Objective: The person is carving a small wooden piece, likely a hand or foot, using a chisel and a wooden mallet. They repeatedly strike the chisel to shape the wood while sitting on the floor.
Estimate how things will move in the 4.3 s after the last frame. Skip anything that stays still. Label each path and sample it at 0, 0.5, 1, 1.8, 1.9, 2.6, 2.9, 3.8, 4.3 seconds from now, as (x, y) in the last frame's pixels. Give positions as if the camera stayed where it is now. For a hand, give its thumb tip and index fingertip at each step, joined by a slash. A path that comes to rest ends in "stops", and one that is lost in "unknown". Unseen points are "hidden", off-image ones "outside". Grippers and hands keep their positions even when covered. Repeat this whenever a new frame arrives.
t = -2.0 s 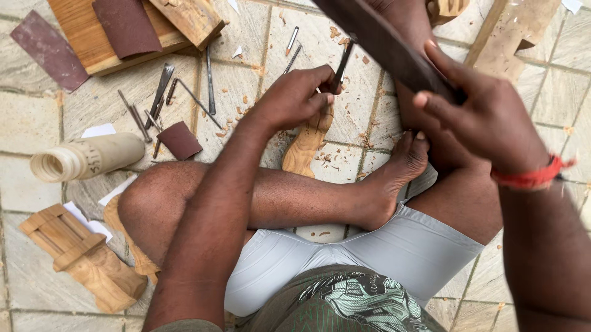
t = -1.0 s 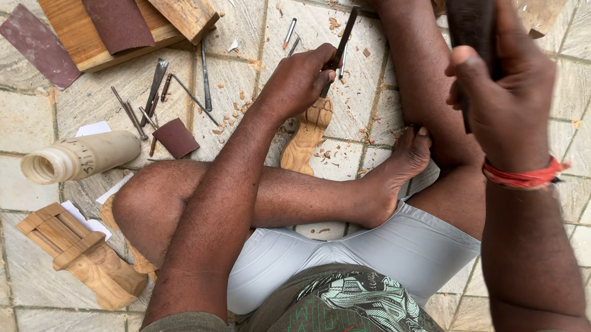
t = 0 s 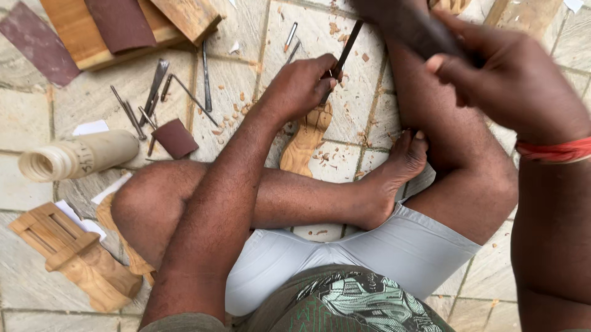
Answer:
dark wooden mallet stick: (417, 32) (454, 33) (441, 48) (440, 46) (446, 42) (436, 34) (406, 34) (427, 98) (440, 110)
dark flat steel chisel: (341, 63) (341, 70) (333, 52) (336, 54) (336, 54) (342, 53) (341, 59) (295, 77) (286, 90)
left hand: (336, 85)/(333, 75) (338, 87)/(336, 83) (333, 71)/(329, 64) (333, 72)/(329, 63) (335, 72)/(331, 63) (334, 78)/(329, 72) (333, 79)/(329, 73) (307, 82)/(303, 80) (299, 87)/(295, 88)
right hand: (428, 63)/(432, 12) (449, 51)/outside (438, 70)/(455, 16) (433, 51)/(445, 3) (437, 44)/outside (431, 51)/(431, 17) (427, 65)/(427, 20) (436, 144)/(445, 110) (447, 156)/(461, 120)

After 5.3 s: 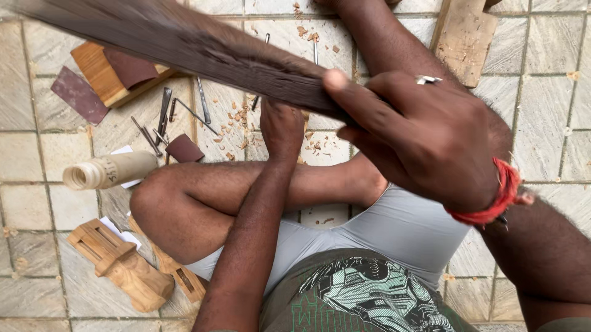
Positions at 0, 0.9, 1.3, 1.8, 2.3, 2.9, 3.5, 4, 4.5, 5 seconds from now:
dark wooden mallet stick: (208, 53) (375, 91) (390, 78) (312, 64) (385, 79) (389, 80) (370, 83) (397, 95) (396, 90) (396, 54)
dark flat steel chisel: hidden (275, 87) (291, 83) (296, 86) (269, 59) (289, 75) (277, 77) (281, 77) (288, 49) (299, 47)
left hand: (291, 100)/(279, 94) (293, 87)/(291, 87) (299, 92)/(298, 86) (300, 97)/(299, 93) (283, 69)/(285, 63) (299, 84)/(300, 77) (292, 80)/(294, 78) (297, 86)/(292, 80) (300, 70)/(294, 50) (303, 67)/(303, 45)
right hand: (343, 136)/(334, 87) (386, 142)/(395, 109) (394, 150)/(440, 96) (360, 155)/(381, 96) (386, 139)/(413, 93) (393, 154)/(423, 100) (377, 152)/(405, 100) (400, 161)/(424, 118) (400, 156)/(424, 112) (400, 111)/(423, 56)

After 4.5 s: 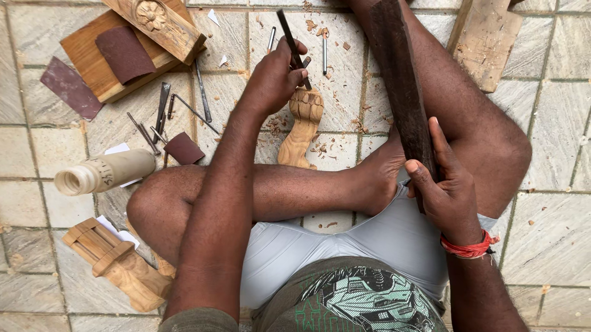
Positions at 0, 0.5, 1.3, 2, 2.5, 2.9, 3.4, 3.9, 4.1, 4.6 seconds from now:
dark wooden mallet stick: (406, 97) (409, 62) (367, 19) (394, 95) (394, 101) (391, 95) (395, 88) (354, 114) (405, 104) (450, 81)
dark flat steel chisel: (295, 51) (305, 49) (310, 52) (300, 63) (292, 72) (302, 74) (321, 87) (315, 78) (312, 74) (325, 58)
left hand: (306, 72)/(300, 52) (309, 70)/(310, 47) (310, 78)/(309, 67) (303, 80)/(304, 71) (306, 86)/(302, 79) (314, 88)/(313, 75) (317, 97)/(319, 90) (309, 104)/(328, 92) (318, 82)/(321, 74) (325, 78)/(326, 66)
right hand: (408, 165)/(435, 120) (412, 122)/(437, 65) (396, 62)/(395, 6) (403, 148)/(417, 110) (395, 145)/(410, 110) (391, 140)/(407, 107) (389, 161)/(426, 121) (377, 181)/(391, 146) (394, 176)/(436, 130) (413, 151)/(474, 100)

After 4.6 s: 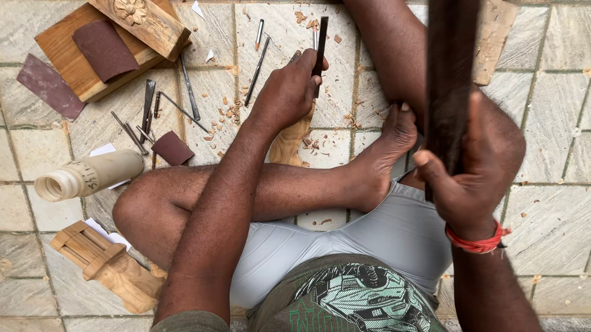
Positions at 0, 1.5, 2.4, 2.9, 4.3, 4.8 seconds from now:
dark wooden mallet stick: (450, 83) (388, 94) (443, 64) (366, 56) (345, 95) (409, 95)
dark flat steel chisel: (319, 57) (321, 93) (318, 57) (323, 61) (314, 97) (311, 106)
left hand: (320, 78)/(321, 65) (318, 94)/(320, 93) (316, 78)/(316, 68) (314, 76)/(319, 74) (316, 97)/(316, 91) (300, 79)/(300, 74)
right hand: (412, 153)/(474, 103) (388, 169)/(428, 135) (423, 119)/(461, 66) (382, 117)/(395, 49) (366, 169)/(386, 126) (397, 168)/(436, 129)

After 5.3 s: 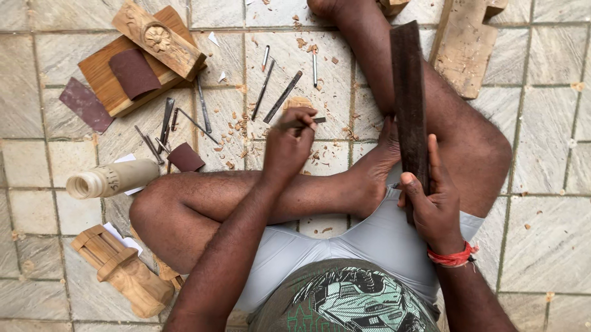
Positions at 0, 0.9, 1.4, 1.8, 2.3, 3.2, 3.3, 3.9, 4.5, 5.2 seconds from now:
dark wooden mallet stick: (410, 115) (367, 209) (375, 182) (369, 167) (361, 176) (355, 170) (355, 171) (356, 170) (354, 169) (415, 55)
dark flat steel chisel: (303, 123) (320, 143) (316, 141) (316, 138) (278, 128) (227, 115) stops
wide flat steel chisel: (283, 97) (283, 97) (283, 97) (283, 97) (283, 97) (283, 97) (269, 76) (254, 66) (269, 86) (245, 69)
left hand: (310, 124)/(311, 120) (325, 143)/(323, 146) (322, 142)/(319, 144) (322, 136)/(322, 138) (248, 84)/(254, 77) (283, 92)/(274, 88) (280, 89)/(275, 83) (281, 77)/(282, 72) (281, 93)/(283, 92) (301, 94)/(290, 85)
right hand: (404, 176)/(433, 136) (388, 194)/(383, 174) (385, 157)/(401, 153) (393, 140)/(397, 134) (369, 142)/(379, 140) (378, 165)/(379, 147) (379, 166)/(378, 145) (377, 161)/(376, 143) (377, 157)/(377, 142) (384, 131)/(404, 84)

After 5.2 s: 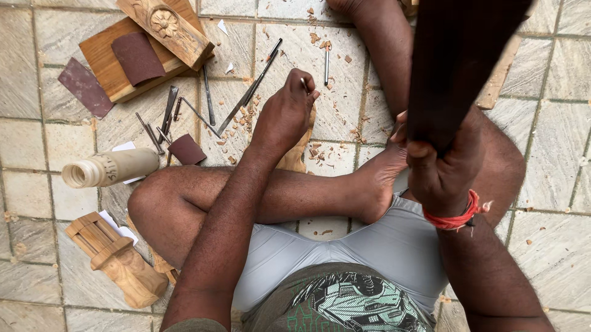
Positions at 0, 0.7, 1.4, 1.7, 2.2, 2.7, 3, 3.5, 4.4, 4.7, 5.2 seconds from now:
dark wooden mallet stick: (452, 69) (337, 92) (386, 101) (386, 80) (379, 74) (401, 90) (397, 150) (392, 185) (388, 195) (382, 195) (383, 169)
wide flat steel chisel: (304, 86) (288, 101) (293, 107) (294, 96) (287, 92) (317, 104) (357, 171) (362, 147) (343, 149) (332, 142) (331, 140)
left hand: (317, 94)/(306, 83) (322, 90)/(310, 85) (331, 97)/(318, 85) (323, 80)/(313, 78) (326, 81)/(315, 75) (324, 93)/(319, 82) (328, 157)/(341, 138) (341, 152)/(346, 147) (333, 150)/(336, 144) (330, 151)/(333, 146) (331, 145)/(335, 139)
right hand: (410, 146)/(436, 98) (349, 145)/(373, 89) (372, 151)/(422, 101) (377, 145)/(413, 95) (380, 153)/(415, 95) (386, 138)/(409, 97) (410, 178)/(430, 148) (419, 158)/(415, 149) (398, 153)/(408, 147) (397, 155)/(398, 147) (395, 138)/(401, 133)

